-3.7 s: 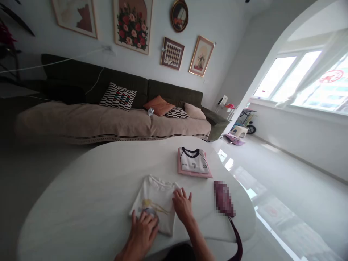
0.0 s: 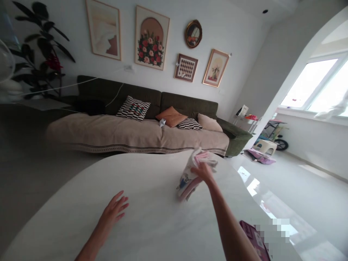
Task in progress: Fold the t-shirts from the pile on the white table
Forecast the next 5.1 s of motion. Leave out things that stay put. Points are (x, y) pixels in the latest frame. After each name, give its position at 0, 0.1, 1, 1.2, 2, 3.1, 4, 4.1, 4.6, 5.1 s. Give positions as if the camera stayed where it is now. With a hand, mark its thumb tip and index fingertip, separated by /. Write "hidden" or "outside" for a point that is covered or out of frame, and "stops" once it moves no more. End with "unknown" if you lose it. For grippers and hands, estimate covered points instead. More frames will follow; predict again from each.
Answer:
white t-shirt with cartoon print: (188, 176) (167, 180) hidden hidden (117, 216) hidden hidden hidden hidden hidden
white jersey with black trim: (195, 174) (174, 178) (115, 207) (112, 208) (84, 188) (100, 234) (38, 247) stops
pink t-shirt: (193, 183) (176, 184) (144, 186) (152, 198) (151, 195) (153, 198) (88, 177) stops
light grey t-shirt: hidden hidden hidden hidden hidden (161, 232) (130, 185) (117, 204) (111, 201) (153, 221)
plain white t-shirt: hidden hidden hidden hidden hidden hidden (99, 203) (97, 219) (92, 243) (84, 216)
left hand: (124, 197)/(124, 193) (109, 194)/(113, 190) (128, 164)/(129, 154) (118, 192)/(119, 187) (93, 142)/(94, 141) (124, 190)/(123, 191) (103, 191)/(109, 196) (94, 192)/(102, 192) (91, 193)/(96, 191) (118, 205)/(119, 196)
right hand: (184, 166)/(186, 164) (170, 165)/(173, 159) (151, 230)/(148, 226) (164, 232)/(160, 234) (158, 201)/(162, 197) (157, 188)/(161, 184) (116, 205)/(110, 194) (132, 204)/(128, 195) (130, 197)/(129, 193) (185, 230)/(187, 233)

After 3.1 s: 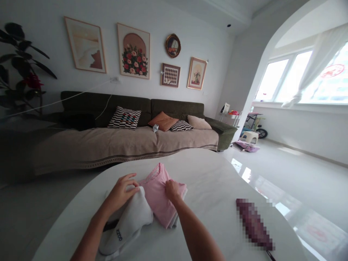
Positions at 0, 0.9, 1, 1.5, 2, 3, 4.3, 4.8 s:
white jersey with black trim: (129, 221) (75, 246) stops
pink t-shirt: (162, 194) (105, 183) stops
light grey t-shirt: (174, 220) (142, 185) (133, 203) (128, 200) (168, 207) (199, 257) (178, 233) (179, 209)
plain white t-shirt: hidden (118, 203) (118, 217) (122, 233) (107, 215) (103, 213) stops
left hand: (138, 188)/(137, 189) (117, 195)/(123, 198) (109, 197)/(115, 197) (107, 198)/(110, 196) (133, 204)/(132, 197) (178, 192)/(179, 195) (117, 154)/(122, 152) (187, 174)/(186, 163)
right hand: (164, 184)/(166, 181) (134, 201)/(128, 193) (147, 199)/(142, 193) (144, 192)/(143, 190) (194, 207)/(196, 209) (222, 242)/(211, 215) outside (232, 229)/(230, 222)

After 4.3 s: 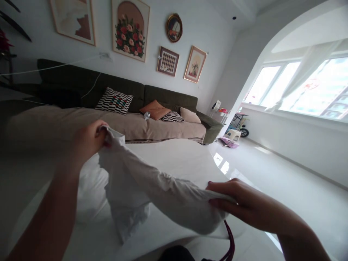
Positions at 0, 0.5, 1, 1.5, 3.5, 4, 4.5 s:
light grey t-shirt: (152, 188) (159, 185) (160, 185) (158, 188) (165, 194) (165, 195) (172, 190)
left hand: (106, 129)/(110, 130) (170, 157)/(171, 148) (152, 194)/(149, 182) (151, 181)/(151, 172) (136, 163)/(133, 163) (130, 162)/(129, 164) (143, 152)/(142, 152)
right hand: (216, 201)/(212, 206) (198, 198)/(198, 194) (170, 204)/(174, 193) (177, 186)/(176, 181) (136, 234)/(141, 213) (133, 244)/(134, 222) (166, 221)/(158, 213)

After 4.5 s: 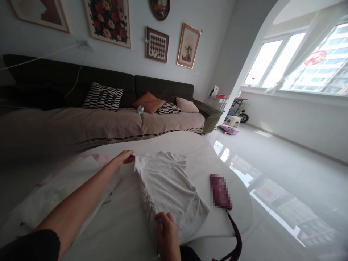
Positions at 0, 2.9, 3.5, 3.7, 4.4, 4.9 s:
light grey t-shirt: (170, 192) (161, 195) (156, 203) (158, 208) (153, 207) (150, 203)
right hand: (164, 231)/(154, 223) (172, 156)/(174, 156) (156, 181)/(155, 173) (185, 201)/(184, 194) (166, 207)/(166, 192) (145, 169)/(148, 166)

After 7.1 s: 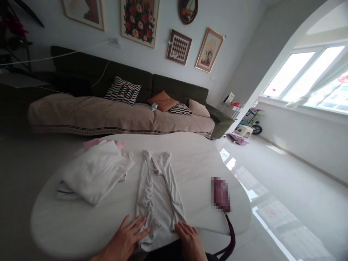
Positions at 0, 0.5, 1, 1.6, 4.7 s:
light grey t-shirt: (158, 197) (158, 191) (156, 187) (161, 162) (197, 159)
left hand: (129, 248)/(151, 233) (145, 176)/(146, 180) (145, 165)/(145, 165) (143, 159)/(144, 155) (134, 219)/(137, 207)
right hand: (185, 241)/(172, 228) (176, 174)/(177, 174) unknown

